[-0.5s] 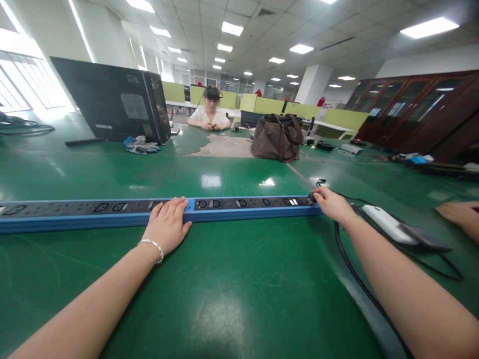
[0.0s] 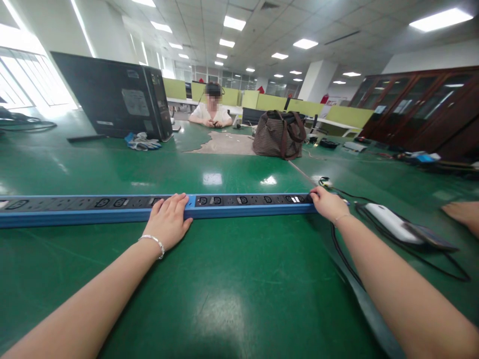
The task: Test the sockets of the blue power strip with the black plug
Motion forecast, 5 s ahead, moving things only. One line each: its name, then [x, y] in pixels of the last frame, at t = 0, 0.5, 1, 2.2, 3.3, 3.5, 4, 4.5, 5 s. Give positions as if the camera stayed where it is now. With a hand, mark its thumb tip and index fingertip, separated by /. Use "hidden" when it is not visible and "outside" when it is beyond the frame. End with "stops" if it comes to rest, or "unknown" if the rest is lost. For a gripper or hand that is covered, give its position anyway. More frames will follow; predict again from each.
black plug with cord: [313, 196] [313, 197] [313, 197] [307, 190] [282, 197] [282, 198] [282, 197] [282, 198] [290, 192]
right hand: [312, 194]/[311, 194] [312, 195]/[311, 195] [313, 195]/[311, 195] [307, 187]/[305, 186] [280, 195]/[281, 196] [280, 196]/[280, 196] [280, 195]/[279, 195] [280, 195]/[279, 194] [289, 190]/[287, 189]

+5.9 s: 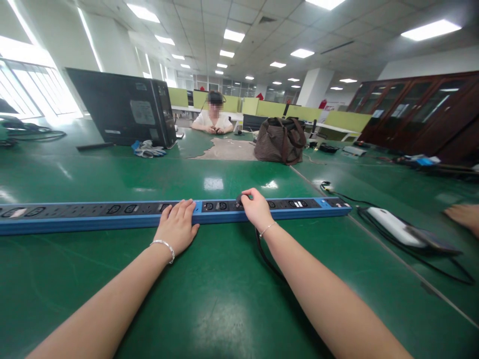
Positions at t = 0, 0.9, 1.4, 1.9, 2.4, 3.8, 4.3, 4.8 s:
right hand: [243, 197]/[241, 196] [235, 199]/[235, 198] [238, 198]/[238, 199] [234, 201]/[236, 199] [234, 202]/[235, 199] [236, 202]/[235, 200] [236, 202]/[235, 199] [238, 198]/[236, 198]

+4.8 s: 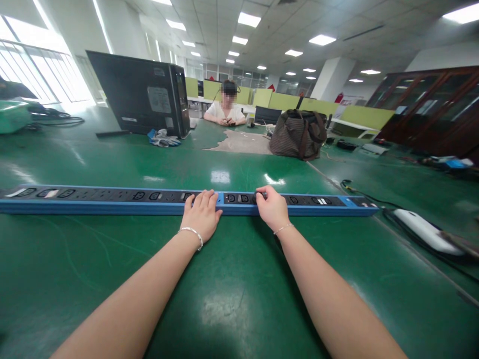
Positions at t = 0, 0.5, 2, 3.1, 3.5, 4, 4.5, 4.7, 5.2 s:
black plug with cord: [262, 196] [270, 184] [210, 193] [213, 193] [215, 193] [216, 195] [214, 194] [214, 193] [211, 177]
left hand: [219, 209]/[217, 195] [219, 208]/[217, 195] [214, 191]/[209, 192] [219, 193]/[213, 195] [219, 192]/[214, 193] [222, 193]/[214, 195] [221, 193]/[213, 195] [220, 192]/[213, 194] [213, 174]/[204, 173]
right hand: [261, 192]/[258, 191] [272, 184]/[269, 178] [258, 199]/[250, 197] [257, 200]/[249, 198] [257, 200]/[250, 198] [257, 201]/[250, 198] [239, 210]/[235, 197] stops

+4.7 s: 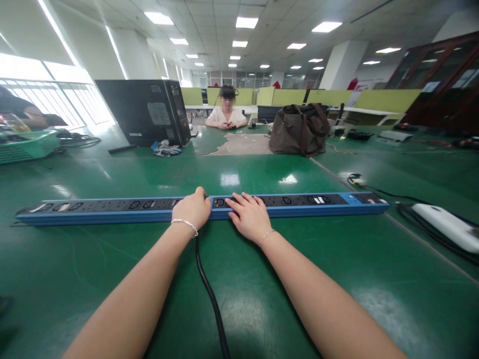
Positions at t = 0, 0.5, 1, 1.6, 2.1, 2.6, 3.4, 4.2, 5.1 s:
black plug with cord: [204, 198] [196, 183] [155, 185] [157, 199] [160, 201] [160, 201] [159, 200] [160, 200] [107, 169]
left hand: [208, 197]/[204, 199] [196, 181]/[190, 180] [157, 183]/[154, 184] [158, 197]/[157, 198] [163, 199]/[160, 198] [166, 199]/[163, 199] [165, 198]/[161, 199] [165, 197]/[161, 201] [99, 166]/[95, 165]

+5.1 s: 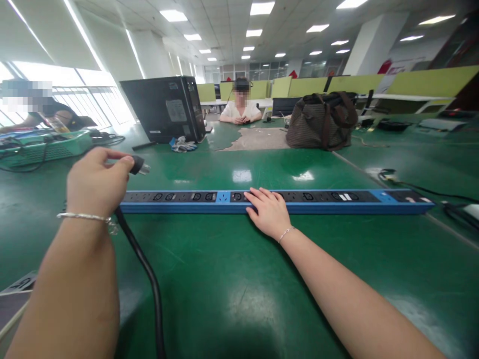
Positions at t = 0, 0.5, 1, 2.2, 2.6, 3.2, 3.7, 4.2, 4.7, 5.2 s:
black plug with cord: [136, 165] [121, 181] [181, 189] [221, 195] [222, 196] [222, 195] [223, 196] [217, 198] stops
left hand: [130, 161]/[126, 161] [115, 180]/[115, 184] [183, 186]/[178, 189] [224, 190]/[215, 189] [226, 191]/[217, 191] [227, 192]/[219, 191] [214, 196]/[216, 191] stops
right hand: [249, 208]/[245, 195] [250, 208]/[245, 195] [250, 208]/[245, 195] [249, 208]/[245, 195] [249, 208]/[245, 195] [249, 208]/[245, 195] [249, 209]/[246, 195] [216, 204]/[216, 192] stops

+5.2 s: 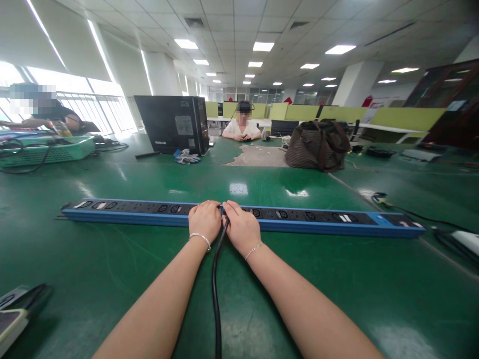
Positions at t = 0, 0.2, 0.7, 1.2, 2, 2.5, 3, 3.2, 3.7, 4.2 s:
black plug with cord: [222, 211] [223, 212] [223, 212] [233, 196] [275, 208] [273, 212] [277, 211] [278, 211] [273, 212] [272, 214]
right hand: [225, 217]/[223, 204] [228, 217]/[223, 204] [227, 216]/[222, 206] [233, 204]/[226, 193] [275, 208]/[271, 201] [271, 212]/[263, 205] [278, 211]/[274, 202] [278, 212]/[274, 203] [275, 214]/[268, 204] [271, 217]/[263, 207]

